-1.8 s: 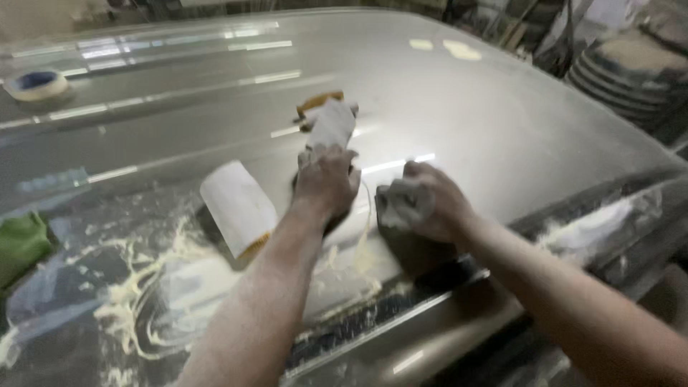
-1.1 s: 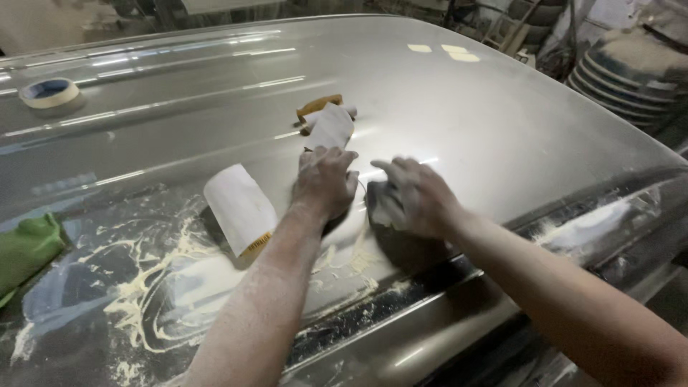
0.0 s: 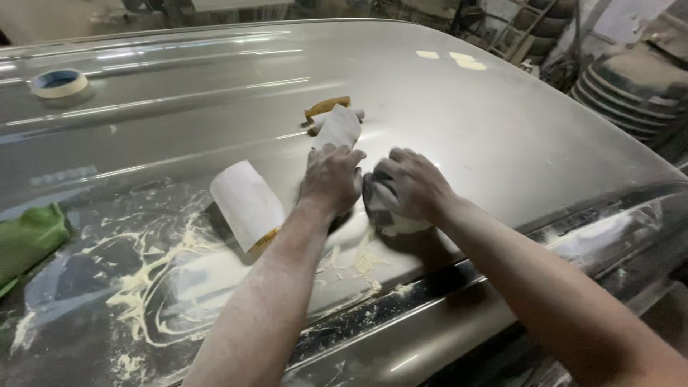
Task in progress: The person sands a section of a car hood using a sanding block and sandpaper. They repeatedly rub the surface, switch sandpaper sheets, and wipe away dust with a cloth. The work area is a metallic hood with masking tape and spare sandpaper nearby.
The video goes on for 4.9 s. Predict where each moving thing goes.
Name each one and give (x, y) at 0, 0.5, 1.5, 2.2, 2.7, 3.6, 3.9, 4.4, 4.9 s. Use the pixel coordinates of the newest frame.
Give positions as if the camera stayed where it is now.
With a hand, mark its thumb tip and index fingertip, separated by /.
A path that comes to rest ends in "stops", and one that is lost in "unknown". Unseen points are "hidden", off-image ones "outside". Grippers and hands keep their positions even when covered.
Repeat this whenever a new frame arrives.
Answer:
dark sanding block wrapped in sandpaper: (383, 196) (381, 188) (400, 205) (401, 200) (396, 207) (401, 204) (401, 207) (400, 205) (405, 181)
left hand: (363, 165)/(369, 153) (356, 165)/(366, 154) (350, 164)/(363, 157) (352, 166)/(365, 159) (351, 168)/(363, 159) (352, 169)/(360, 159) (348, 165)/(359, 156) stops
right hand: (355, 185)/(359, 170) (359, 178)/(361, 164) (386, 189)/(396, 179) (391, 191)/(406, 184) (387, 194)/(398, 183) (389, 192)/(407, 184) (391, 197)/(410, 187) (391, 195)/(406, 184) (392, 171)/(397, 165)

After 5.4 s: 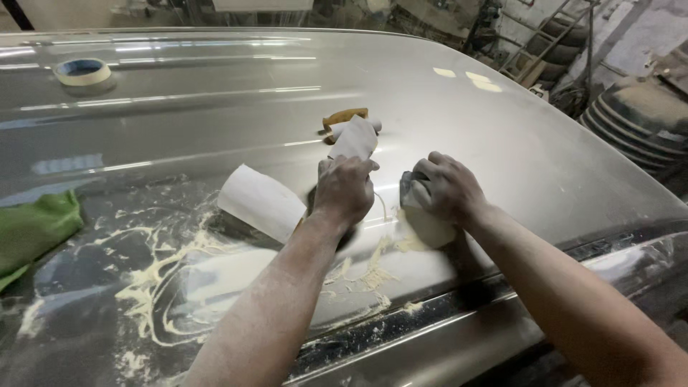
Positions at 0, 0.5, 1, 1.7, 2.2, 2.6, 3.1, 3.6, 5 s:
dark sanding block wrapped in sandpaper: (416, 191) (411, 196) (404, 220) (446, 229) (489, 179) (491, 184) (488, 181) (469, 184) (392, 200)
left hand: (365, 176)/(378, 168) (366, 176)/(377, 170) (363, 176)/(376, 171) (387, 195)/(392, 186) (446, 286)/(429, 217) (441, 297)/(428, 231) (423, 284)/(406, 220) (480, 222)/(448, 173) (394, 231)/(380, 186)
right hand: (408, 181)/(410, 172) (397, 187)/(404, 178) (395, 211)/(397, 192) (430, 218)/(427, 220) (502, 137)/(468, 138) (510, 144)/(473, 149) (507, 147)/(480, 144) (495, 148)/(462, 149) (412, 204)/(413, 196)

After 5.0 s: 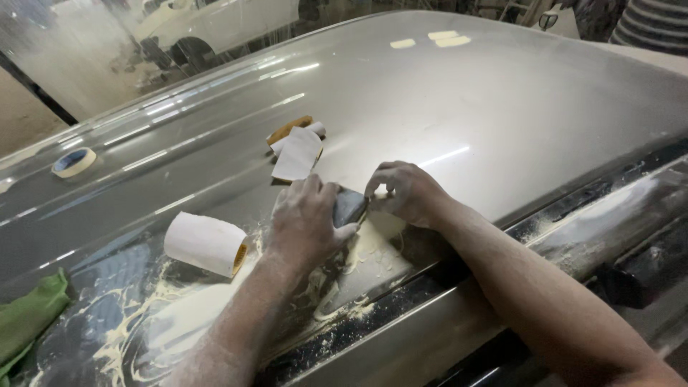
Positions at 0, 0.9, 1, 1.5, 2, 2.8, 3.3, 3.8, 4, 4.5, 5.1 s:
dark sanding block wrapped in sandpaper: (342, 206) (335, 200) (336, 200) (354, 208) (367, 223) (396, 214) (373, 214) (378, 225) (379, 214) (373, 196) (381, 213)
left hand: (355, 235)/(334, 193) (358, 215)/(324, 181) (359, 217)/(328, 176) (369, 223)/(363, 205) (377, 230)/(370, 212) (405, 228)/(393, 217) (376, 241)/(369, 176) (366, 256)/(361, 203) (362, 231)/(365, 180) (362, 227)/(359, 186) (359, 234)/(362, 192)
right hand: (356, 207)/(357, 198) (338, 200)/(341, 200) (337, 199)/(340, 197) (343, 163)/(354, 168) (340, 148)/(356, 155) (379, 233)/(336, 181) (376, 231)/(354, 181) (390, 236)/(367, 194) (391, 224)/(371, 183) (382, 216)/(358, 175) (382, 225)/(361, 180)

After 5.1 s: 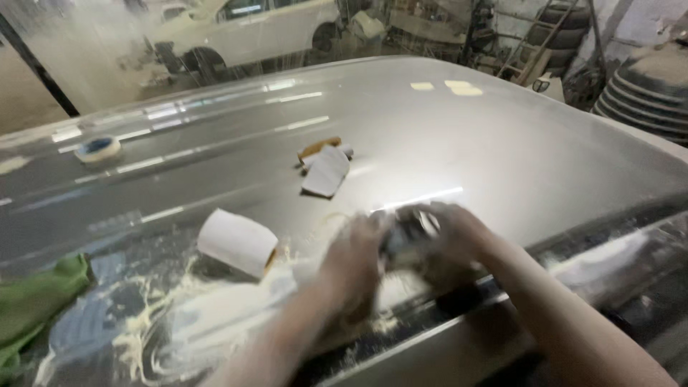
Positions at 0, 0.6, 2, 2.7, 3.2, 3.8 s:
dark sanding block wrapped in sandpaper: (404, 234) (399, 218) (381, 230) (391, 229) (392, 214) (401, 245)
left hand: (380, 252)/(387, 213) (379, 243)/(387, 217) (365, 254)/(349, 206) (378, 254)/(372, 222) (385, 235)/(380, 201) (384, 258)/(385, 231)
right hand: (405, 246)/(389, 201) (405, 237)/(389, 194) (405, 249)/(394, 208) (412, 246)/(388, 211) (404, 224)/(386, 193) (414, 244)/(390, 213)

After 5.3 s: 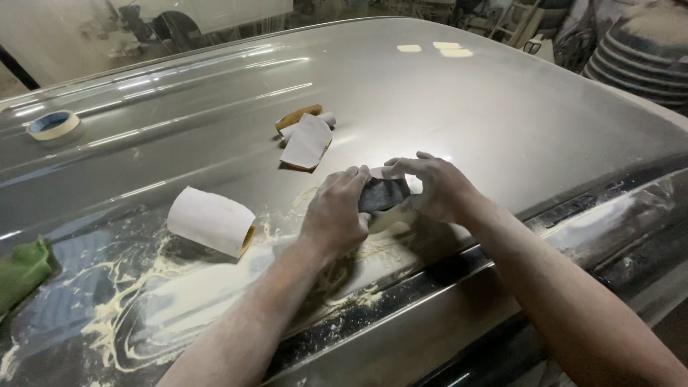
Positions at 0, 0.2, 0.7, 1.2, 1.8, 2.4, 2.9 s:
dark sanding block wrapped in sandpaper: (383, 195) (383, 229) (381, 207) (383, 189) (390, 211) (294, 169) (311, 176)
left hand: (368, 217)/(367, 170) (366, 245)/(364, 195) (358, 228)/(361, 205) (364, 210)/(367, 182) (381, 232)/(370, 205) (301, 188)/(268, 164) (321, 194)/(278, 162)
right hand: (393, 206)/(379, 176) (398, 227)/(382, 201) (398, 220)/(377, 185) (401, 202)/(383, 170) (405, 216)/(391, 187) (395, 246)/(405, 187) (325, 305)/(328, 227)

